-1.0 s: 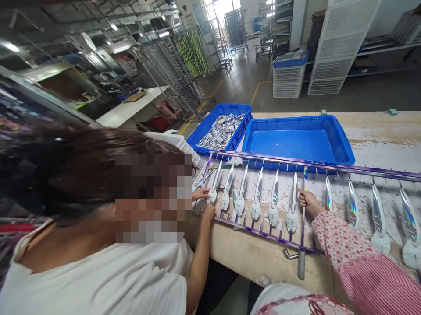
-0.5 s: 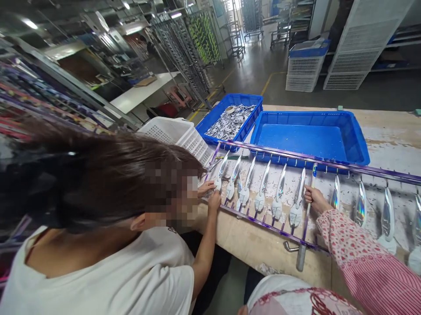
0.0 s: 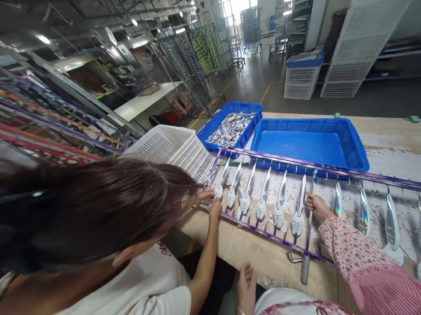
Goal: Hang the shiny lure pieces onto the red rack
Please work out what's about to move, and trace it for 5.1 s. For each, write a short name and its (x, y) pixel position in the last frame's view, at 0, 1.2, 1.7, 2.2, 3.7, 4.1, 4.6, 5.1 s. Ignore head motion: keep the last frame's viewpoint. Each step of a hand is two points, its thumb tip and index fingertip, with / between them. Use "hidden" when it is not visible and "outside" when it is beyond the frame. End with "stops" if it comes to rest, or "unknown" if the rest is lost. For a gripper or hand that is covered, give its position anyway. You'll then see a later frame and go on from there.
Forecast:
purple rack with shiny lures: (310, 214) (312, 204) stops
strip of white masking tape: hidden hidden hidden outside (331, 303) (332, 303) (354, 312) (355, 307)
right hand: (304, 192)/(309, 196) (379, 249)/(379, 251) outside outside (341, 300)/(332, 294) (344, 299)/(333, 296) (368, 307)/(354, 303) (368, 304)/(358, 304)

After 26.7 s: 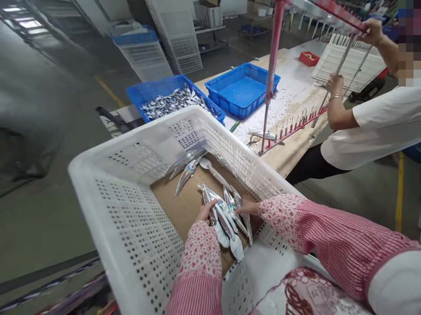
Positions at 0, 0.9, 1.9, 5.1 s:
bunch of shiny lure pieces: (218, 220) (215, 222) (197, 209) (405, 111)
bunch of shiny lure pieces: (237, 212) hidden (228, 190) (420, 147)
left hand: (218, 200)/(216, 201) (218, 204)/(219, 200) (195, 191)/(194, 183) (413, 116)/(413, 114)

